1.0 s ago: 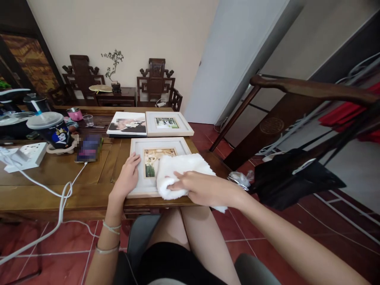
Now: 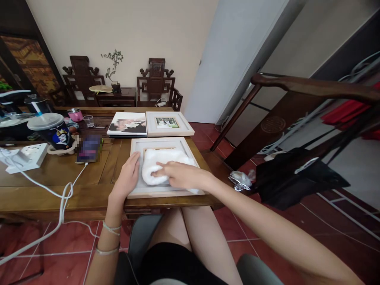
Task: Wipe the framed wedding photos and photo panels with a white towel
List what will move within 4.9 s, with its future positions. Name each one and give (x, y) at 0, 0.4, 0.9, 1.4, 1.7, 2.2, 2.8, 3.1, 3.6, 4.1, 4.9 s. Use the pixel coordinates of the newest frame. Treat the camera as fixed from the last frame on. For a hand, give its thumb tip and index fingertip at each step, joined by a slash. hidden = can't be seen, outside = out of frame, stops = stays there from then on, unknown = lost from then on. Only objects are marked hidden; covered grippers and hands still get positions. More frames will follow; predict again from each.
white towel: (166, 165) (153, 139) (153, 142) (161, 170) (178, 172) (190, 171) (168, 171) (201, 164) (171, 132) (187, 137) (190, 171)
right hand: (172, 177)/(150, 177) (141, 149)/(139, 150) (140, 154)/(139, 152) (167, 187)/(149, 193) (177, 191)/(164, 197) (197, 191)/(177, 194) (172, 191)/(154, 192) (214, 181)/(193, 181) (169, 146)/(156, 141) (185, 145)/(176, 146) (191, 184)/(178, 188)

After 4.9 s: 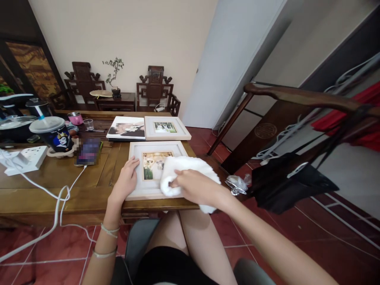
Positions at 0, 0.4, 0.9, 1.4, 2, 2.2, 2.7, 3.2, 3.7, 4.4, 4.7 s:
white towel: (186, 173) (178, 172) (194, 147) (186, 161) (175, 143) (176, 149) (173, 162) (175, 158) (160, 152) (156, 153) (162, 172)
left hand: (135, 170)/(143, 162) (135, 169)/(142, 161) (135, 171)/(143, 163) (135, 170)/(143, 163) (135, 170)/(144, 164) (135, 170)/(144, 163) (134, 171)/(144, 164) (135, 170)/(144, 163) (135, 170)/(142, 159) (138, 163)/(138, 150) (139, 163)/(141, 155)
right hand: (187, 186)/(175, 191) (179, 190)/(167, 194) (199, 158)/(184, 153) (188, 175)/(175, 176) (176, 157)/(161, 150) (176, 163)/(162, 159) (175, 177)/(157, 172) (176, 173)/(158, 170) (162, 166)/(144, 163) (154, 168)/(139, 166) (165, 187)/(150, 191)

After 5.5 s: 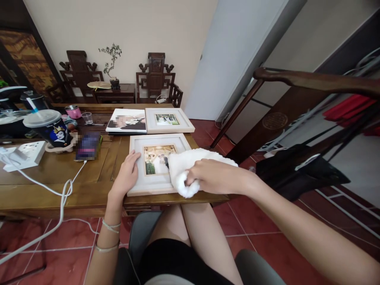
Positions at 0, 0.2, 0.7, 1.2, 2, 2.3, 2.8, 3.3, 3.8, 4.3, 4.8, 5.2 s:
white towel: (196, 166) (178, 171) (211, 168) (194, 138) (192, 132) (205, 150) (198, 145) (216, 177) (183, 137) (194, 170) (180, 145) (180, 165)
right hand: (201, 182)/(185, 189) (180, 184)/(164, 192) (217, 184)/(196, 190) (193, 149)/(182, 150) (187, 142)/(180, 143) (203, 163)/(194, 169) (200, 154)/(183, 154) (229, 194)/(212, 203) (183, 149)/(171, 147) (196, 184)/(183, 189) (176, 159)/(164, 155) (179, 180)/(162, 182)

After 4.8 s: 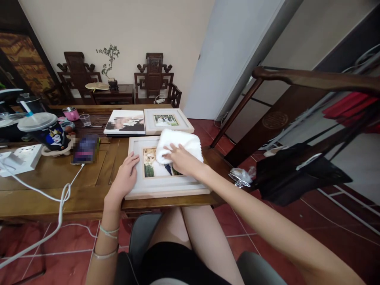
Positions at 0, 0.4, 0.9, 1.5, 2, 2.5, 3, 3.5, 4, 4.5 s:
white towel: (179, 146) (179, 168) (172, 149) (161, 142) (155, 160) (155, 145) (183, 171) (174, 175) (199, 151) (157, 137)
left hand: (135, 166)/(142, 159) (136, 166)/(143, 159) (137, 165)/(142, 158) (136, 162)/(135, 148) (136, 161)/(134, 145) (137, 161)/(136, 148) (141, 164)/(142, 155) (139, 165)/(143, 157) stops
right hand: (175, 161)/(163, 157) (179, 183)/(161, 185) (171, 164)/(155, 161) (156, 158)/(144, 151) (152, 180)/(143, 182) (149, 160)/(140, 161) (193, 186)/(174, 195) (177, 196)/(160, 198) (205, 165)/(188, 164) (155, 149)/(146, 148)

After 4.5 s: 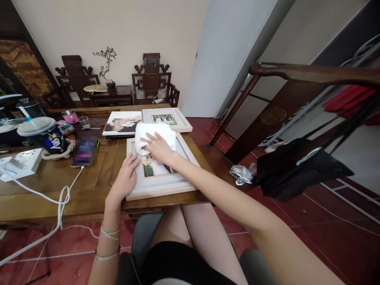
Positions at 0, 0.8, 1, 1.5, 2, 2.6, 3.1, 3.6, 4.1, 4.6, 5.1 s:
white towel: (156, 138) (208, 171) (188, 142) (201, 173) (177, 139) (183, 164) (178, 151) (172, 146) (171, 171) (160, 141) (181, 171)
left hand: (134, 170)/(142, 160) (134, 171)/(142, 160) (133, 170)/(141, 161) (134, 170)/(142, 160) (133, 170)/(142, 159) (133, 170)/(141, 159) (133, 170)/(141, 159) (134, 171)/(142, 160) (135, 170)/(140, 158) (135, 164)/(135, 150) (139, 165)/(141, 157)
right hand: (153, 150)/(145, 149) (219, 185)/(198, 188) (186, 153)/(175, 150) (198, 186)/(192, 193) (172, 152)/(163, 147) (183, 177)/(167, 176) (178, 166)/(163, 163) (169, 160)/(156, 154) (175, 192)/(157, 194) (155, 157)/(144, 150) (190, 189)/(171, 198)

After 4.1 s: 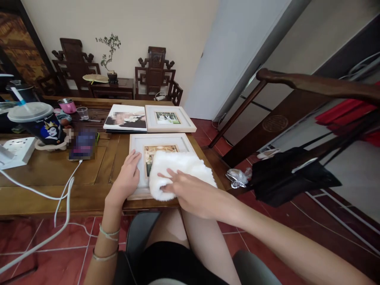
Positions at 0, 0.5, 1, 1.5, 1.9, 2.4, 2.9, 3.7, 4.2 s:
white towel: (178, 172) (165, 139) (189, 173) (187, 176) (198, 144) (160, 134) (220, 171) (161, 144) hidden
left hand: (137, 168)/(143, 155) (139, 161)/(139, 146) (143, 163)/(144, 154) (142, 164)/(145, 155) (141, 165)/(145, 156) (139, 165)/(145, 156) (136, 164)/(143, 155) (140, 158)/(137, 141) (144, 163)/(142, 153)
right hand: (182, 194)/(161, 194) (159, 155)/(147, 147) (198, 192)/(176, 199) (193, 196)/(172, 200) (205, 159)/(187, 157) (156, 148)/(149, 145) (220, 187)/(206, 190) (148, 161)/(142, 157) unknown

